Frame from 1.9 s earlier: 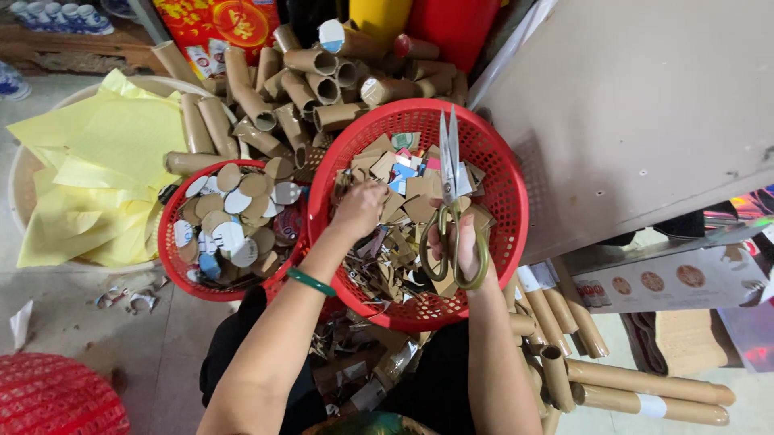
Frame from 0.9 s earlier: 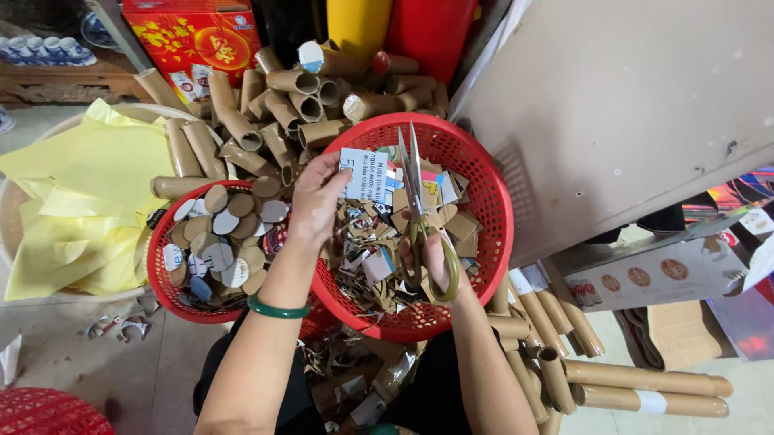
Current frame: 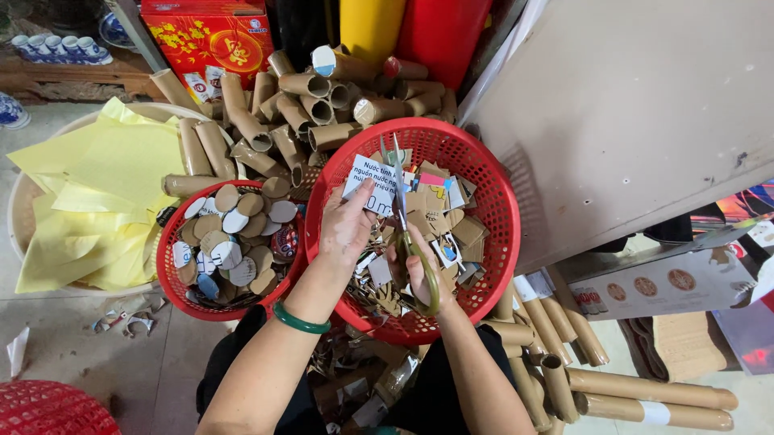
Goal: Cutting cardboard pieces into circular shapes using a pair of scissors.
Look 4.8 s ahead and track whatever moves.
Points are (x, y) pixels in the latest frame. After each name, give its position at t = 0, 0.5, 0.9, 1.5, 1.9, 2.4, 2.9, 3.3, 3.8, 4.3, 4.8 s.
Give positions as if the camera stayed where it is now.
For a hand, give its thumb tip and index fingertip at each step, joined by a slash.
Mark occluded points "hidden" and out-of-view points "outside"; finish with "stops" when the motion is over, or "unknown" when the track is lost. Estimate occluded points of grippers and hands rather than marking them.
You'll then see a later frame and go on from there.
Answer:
white cardboard piece with black printed text: (373, 186) (371, 191) (359, 194) (371, 190) (357, 182) (354, 191) (374, 188) (365, 186) (366, 199) stops
left hand: (366, 183)/(365, 175) (374, 189)/(376, 176) (364, 191)/(362, 180) (377, 195)/(379, 184) (358, 182)/(354, 175) (359, 187)/(355, 178) (383, 199)/(380, 187) (371, 193)/(376, 184) (375, 209)/(381, 184) (372, 202)/(380, 184) (362, 197)/(369, 189)
right hand: (415, 261)/(393, 221) (434, 265)/(392, 220) (434, 265)/(402, 257) (434, 262)/(388, 225) (433, 265)/(391, 242) (438, 264)/(390, 244) (437, 258)/(391, 229) (440, 257)/(391, 239) (444, 262)/(392, 242) (445, 267)/(391, 239) (442, 264)/(395, 248)

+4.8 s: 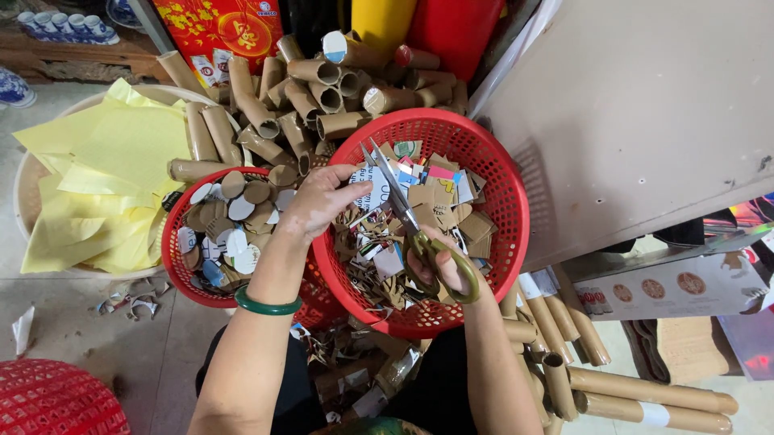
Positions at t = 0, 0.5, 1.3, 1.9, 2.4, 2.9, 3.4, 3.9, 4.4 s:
scissors with olive-gold handles: (411, 225) (410, 225) (474, 206) (467, 216) (434, 210) (423, 215) (406, 224) (411, 226) (424, 221)
white cardboard piece with a blue stripe: hidden hidden hidden (387, 215) (356, 171) (375, 165) (376, 172) (376, 179) (389, 187)
left hand: (369, 188)/(377, 180) (367, 188)/(370, 184) (371, 213)/(368, 198) (382, 218)/(387, 210) (346, 165)/(357, 157) (367, 165)/(382, 164) (385, 186)/(385, 172) (385, 188)/(384, 178) (395, 194)/(400, 182)
right hand: (449, 259)/(401, 241) (451, 255)/(399, 239) (502, 218)/(451, 207) (487, 235)/(446, 219) (446, 226)/(419, 214) (439, 231)/(407, 223) (417, 259)/(400, 216) (419, 254)/(396, 229) (446, 253)/(416, 219)

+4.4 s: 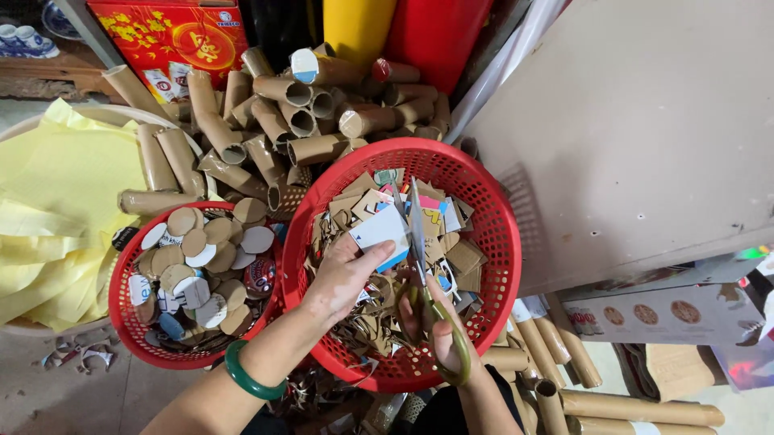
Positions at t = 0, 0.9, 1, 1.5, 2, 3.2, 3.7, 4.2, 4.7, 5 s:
scissors with olive-gold handles: (423, 280) (426, 280) (427, 280) (432, 282) (432, 279) (430, 292) (442, 284) (446, 282) (443, 277) (447, 286)
white cardboard piece with a blue stripe: (382, 238) (387, 234) (386, 235) (389, 243) (389, 234) (384, 255) (404, 239) (404, 238) (404, 244) (400, 249)
left hand: (389, 248)/(394, 231) (390, 245)/(394, 231) (389, 244)/(393, 232) (393, 256)/(399, 238) (393, 241)/(391, 227) (387, 262)/(395, 249) (412, 246)/(414, 233) (411, 247)/(414, 236) (409, 253)/(411, 244) (404, 253)/(408, 244)
right hand: (452, 328)/(413, 271) (450, 330)/(406, 280) (452, 330)/(409, 289) (471, 333)/(412, 287) (467, 324)/(417, 277) (470, 332)/(412, 295) (478, 326)/(418, 272) (482, 326)/(424, 292) (482, 325)/(429, 305) (488, 328)/(429, 294)

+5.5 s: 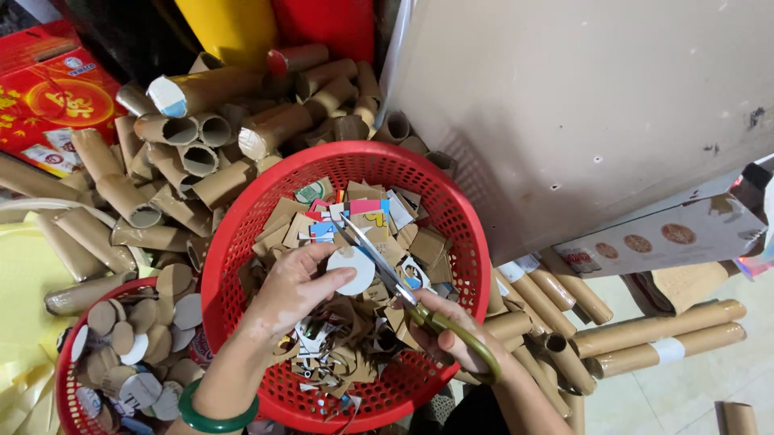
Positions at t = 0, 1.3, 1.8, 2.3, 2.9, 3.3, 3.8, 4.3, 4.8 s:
scissors with olive-gold handles: (405, 295) (434, 282) (405, 294) (403, 297) (397, 300) (409, 292) (388, 300) (396, 302) (398, 295)
brown cardboard piece: hidden (348, 245) (346, 248) (349, 261) (333, 267) (319, 253) (335, 264) (336, 264) (329, 272)
left hand: (349, 275)/(354, 260) (343, 267)/(350, 254) (344, 255)/(347, 237) (349, 267)/(348, 246) (332, 273)/(327, 244) (318, 260)/(308, 237) (334, 267)/(329, 248) (335, 267)/(332, 252) (331, 270)/(321, 237)
right hand: (450, 340)/(396, 311) (446, 318)/(421, 286) (425, 349)/(398, 277) (424, 354)/(391, 291) (399, 353)/(400, 295) (407, 335)/(408, 292) (408, 359)/(384, 280) (411, 351)/(383, 304) (434, 343)/(381, 281)

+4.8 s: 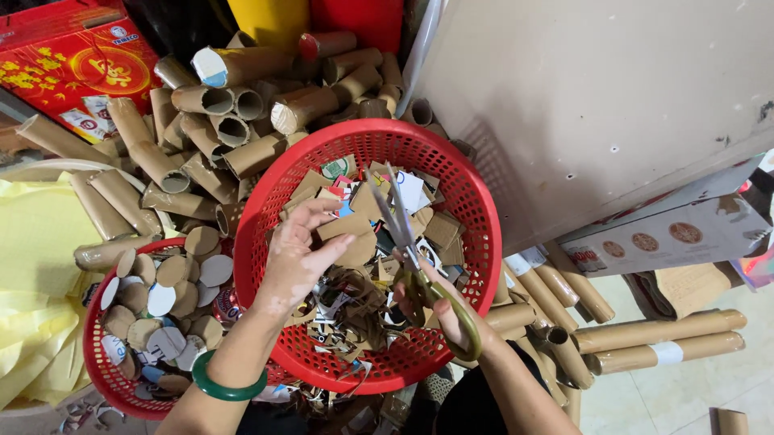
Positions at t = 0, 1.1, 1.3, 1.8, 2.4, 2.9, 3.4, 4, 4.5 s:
brown cardboard piece: (348, 240) (357, 240) (356, 238) (352, 230) (355, 241) (358, 252) (357, 240) (357, 248) (247, 257)
left hand: (350, 238)/(343, 206) (362, 237)/(363, 226) (364, 236)/(365, 222) (355, 237)/(358, 221) (361, 240)/(369, 235) (367, 252)/(374, 243) (359, 246)/(364, 239) (361, 249)/(367, 244) (249, 268)/(251, 255)
right hand: (448, 309)/(397, 254) (417, 323)/(392, 262) (423, 318)/(387, 275) (423, 305)/(398, 284) (428, 321)/(394, 267) (440, 327)/(397, 274) (440, 307)/(399, 294) (436, 311)/(400, 281) (432, 299)/(406, 280)

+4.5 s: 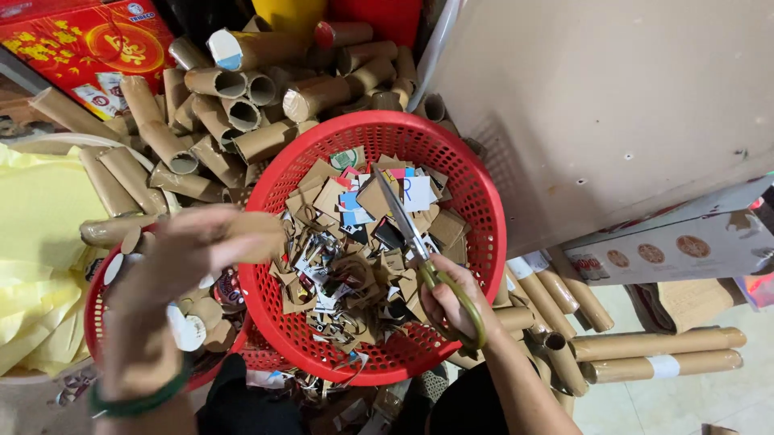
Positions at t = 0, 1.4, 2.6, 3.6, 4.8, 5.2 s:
scissors with olive-gold handles: (423, 257) (457, 245) (458, 248) (448, 255) stops
brown cardboard square: hidden (392, 176) (393, 196) (410, 210) (399, 207) (393, 206)
left hand: (258, 247)/(261, 235) (380, 180)/(387, 160) (391, 190)/(392, 178) (408, 203)/(398, 199) (405, 204)/(390, 176) (397, 201)/(390, 179)
right hand: (437, 289)/(411, 271) (458, 276)/(450, 239) (460, 270)/(450, 240) (441, 298)/(441, 235) (453, 301)/(432, 256) (463, 300)/(437, 243)

